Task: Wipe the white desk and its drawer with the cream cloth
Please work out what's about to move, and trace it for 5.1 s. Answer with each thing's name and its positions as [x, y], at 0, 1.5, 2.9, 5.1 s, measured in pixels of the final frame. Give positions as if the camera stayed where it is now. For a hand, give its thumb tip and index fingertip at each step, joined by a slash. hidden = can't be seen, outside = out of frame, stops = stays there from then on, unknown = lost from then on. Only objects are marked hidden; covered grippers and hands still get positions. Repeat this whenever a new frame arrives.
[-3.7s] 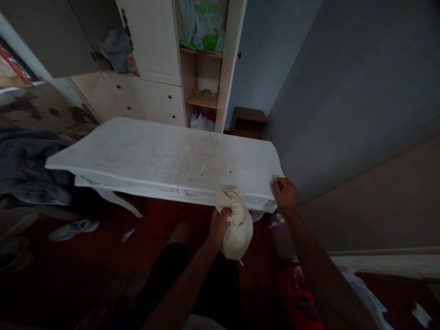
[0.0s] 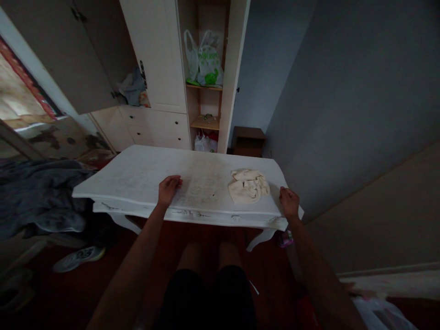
white desk drawer: [236, 219] [235, 220] [235, 228] [235, 236]
left hand: [178, 179]/[179, 178] [234, 216]/[238, 221] [241, 236]/[239, 244] unknown

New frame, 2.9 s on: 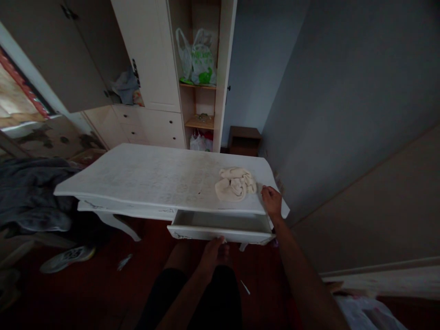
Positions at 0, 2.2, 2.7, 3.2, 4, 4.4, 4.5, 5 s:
cream cloth: [235, 185] [235, 185] [235, 185] [235, 185] [240, 181] [238, 183] [240, 185] [218, 210]
white desk drawer: [221, 226] [218, 235] [220, 240] [226, 247] [226, 253] [223, 256] [227, 259] [221, 263]
right hand: [264, 187]/[262, 195] [224, 260]/[220, 272] [224, 260]/[220, 274] [224, 274]/[220, 282] [219, 289]/[215, 297] [218, 294]/[215, 302] [216, 299]/[215, 299] [220, 307]/[217, 316]

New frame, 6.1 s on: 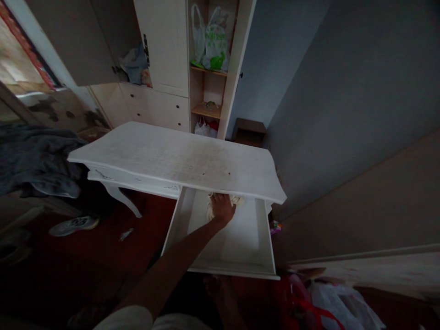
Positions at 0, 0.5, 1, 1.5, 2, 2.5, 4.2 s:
cream cloth: [223, 204] [242, 206] [244, 210] [241, 249] [224, 247] [184, 202] [254, 250]
left hand: [233, 205]/[226, 194] [251, 209]/[249, 197] [249, 216]/[256, 206] [244, 259]/[255, 254] [222, 254]/[233, 247] [178, 204]/[196, 193] [266, 243]/[273, 230]
right hand: [217, 269]/[211, 276] [213, 265]/[205, 270] [211, 265]/[203, 269] [214, 266]/[207, 269] stops

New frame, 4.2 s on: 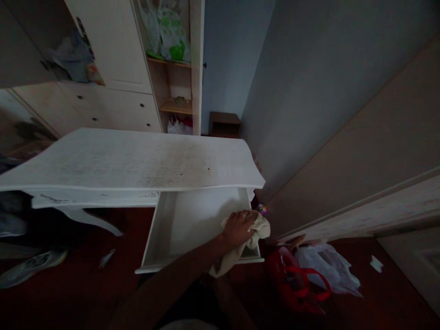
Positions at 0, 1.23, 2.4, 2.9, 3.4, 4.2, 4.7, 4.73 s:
cream cloth: [244, 237] [229, 213] [184, 231] [192, 215] [228, 210] [186, 236] [169, 198] [166, 189]
left hand: [253, 228]/[257, 214] [234, 203]/[235, 192] [192, 238]/[190, 221] [199, 204]/[197, 195] [237, 209]/[235, 201] [188, 237]/[196, 224] [166, 189]/[165, 183] [163, 181]/[160, 175]

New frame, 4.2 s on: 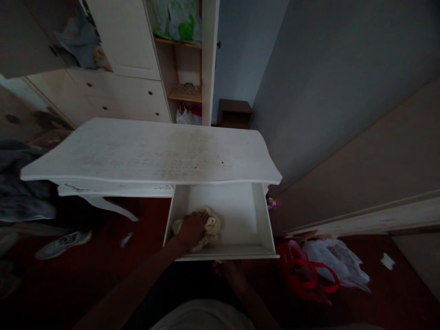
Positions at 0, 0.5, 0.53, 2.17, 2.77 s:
cream cloth: [200, 228] [186, 193] [182, 184] [185, 157] [185, 158]
white desk drawer: [220, 221] [220, 221] [220, 221] [217, 215] [218, 198]
left hand: [201, 229]/[209, 218] [183, 184]/[181, 178] [179, 176]/[176, 169] [180, 157]/[173, 144] [180, 158]/[172, 145]
right hand: [220, 257]/[216, 260] [224, 259]/[219, 260] [224, 258]/[218, 260] [225, 243]/[217, 246] [221, 206]/[217, 209]

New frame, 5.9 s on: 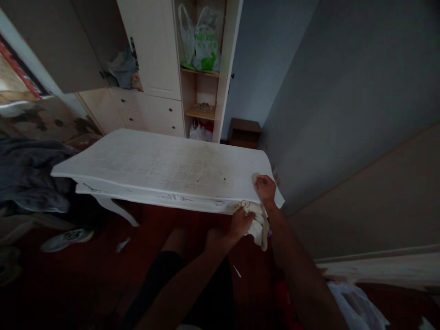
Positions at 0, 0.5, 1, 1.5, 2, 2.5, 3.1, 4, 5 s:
cream cloth: [254, 221] [255, 222] [216, 214] [178, 206] [209, 211] [199, 182] [220, 170] [220, 170] [216, 172]

